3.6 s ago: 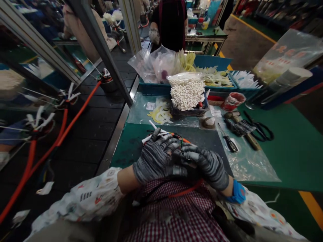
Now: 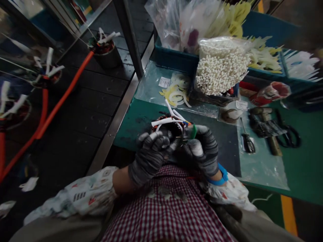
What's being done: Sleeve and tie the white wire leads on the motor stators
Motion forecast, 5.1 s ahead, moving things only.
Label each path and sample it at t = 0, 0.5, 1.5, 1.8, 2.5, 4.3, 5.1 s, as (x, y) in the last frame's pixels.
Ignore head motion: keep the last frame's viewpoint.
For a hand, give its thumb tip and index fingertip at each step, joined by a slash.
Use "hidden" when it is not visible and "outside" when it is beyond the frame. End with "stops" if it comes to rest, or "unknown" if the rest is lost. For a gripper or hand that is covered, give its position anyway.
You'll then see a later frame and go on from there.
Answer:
motor stator with orange cable and white leads: (169, 132) (167, 132) (178, 152) (178, 150) (182, 149) (183, 140) (177, 127)
curved green circuit board: (192, 133) (160, 138) (175, 165) (176, 169) (171, 161) (172, 149) (183, 136)
left hand: (166, 145)/(177, 142) (153, 127)/(156, 110) (171, 162)/(178, 138) (175, 167)/(185, 145) (181, 161)/(174, 138) (183, 153)/(185, 124) (174, 144)/(178, 138)
right hand: (190, 137)/(188, 130) (157, 142)/(159, 136) (180, 153)/(186, 136) (178, 162)/(189, 135) (184, 160)/(190, 142) (188, 149)/(182, 130) (214, 96)/(226, 93)

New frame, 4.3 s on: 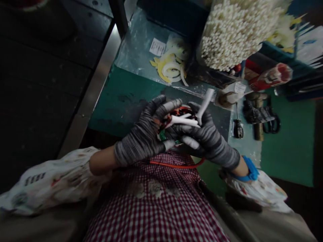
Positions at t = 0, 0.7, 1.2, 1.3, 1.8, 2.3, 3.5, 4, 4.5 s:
motor stator with orange cable and white leads: (178, 124) (168, 109) (167, 111) (168, 111) (166, 112) (165, 113) (166, 113) (166, 111) (165, 115)
curved green circuit board: (163, 135) (176, 120) (173, 122) (173, 122) (172, 122) hidden (172, 122) (170, 123) (168, 123)
thin white cable tie: hidden hidden hidden (224, 124) (180, 140) (170, 105) (174, 121) (168, 117) (181, 117)
left hand: (176, 139)/(182, 105) (166, 129)/(170, 122) (155, 123)/(166, 125) (158, 127)/(167, 124) (168, 129)/(167, 125) (172, 128)/(172, 127) (170, 128)/(171, 123) (166, 124)/(169, 126) unknown
right hand: (180, 134)/(177, 112) (217, 73)/(230, 71) unknown

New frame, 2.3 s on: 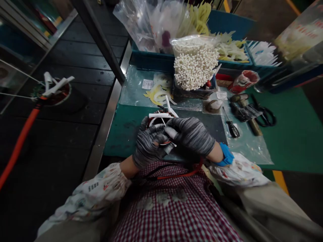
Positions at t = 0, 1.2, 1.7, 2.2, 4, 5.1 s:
thin white cable tie: (164, 123) (170, 135) (164, 132) (176, 130) (181, 118) (191, 115)
thin white cable tie: hidden hidden hidden hidden (170, 151) (164, 127)
right hand: (164, 129)/(166, 129) (172, 149)/(170, 148) (169, 117)/(166, 112) (163, 121)/(158, 116) (179, 167)/(171, 161) (173, 122)/(161, 127)

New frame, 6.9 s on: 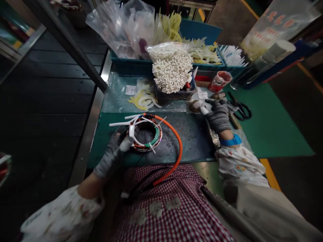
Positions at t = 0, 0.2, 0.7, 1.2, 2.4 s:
motor stator with orange cable and white leads: (145, 133) (145, 134) (147, 138) (145, 153) (167, 132)
curved green circuit board: (155, 138) (155, 138) (157, 147) (155, 159) (170, 141)
thin white cable tie: (161, 122) (162, 121) (173, 145) (167, 158) hidden
thin white cable tie: (152, 148) (153, 150) (156, 171) (158, 181) (181, 159)
small white glue bottle: (198, 104) (197, 105) (163, 161) (163, 168) (187, 139)
left hand: (130, 139)/(133, 125) (141, 130)/(140, 120) (140, 136)/(142, 122) (140, 166)/(149, 144) (175, 116)/(168, 116)
right hand: (199, 107)/(205, 104) (195, 103)/(200, 104) (160, 168)/(158, 157) (159, 171)/(154, 166) (180, 139)/(182, 134)

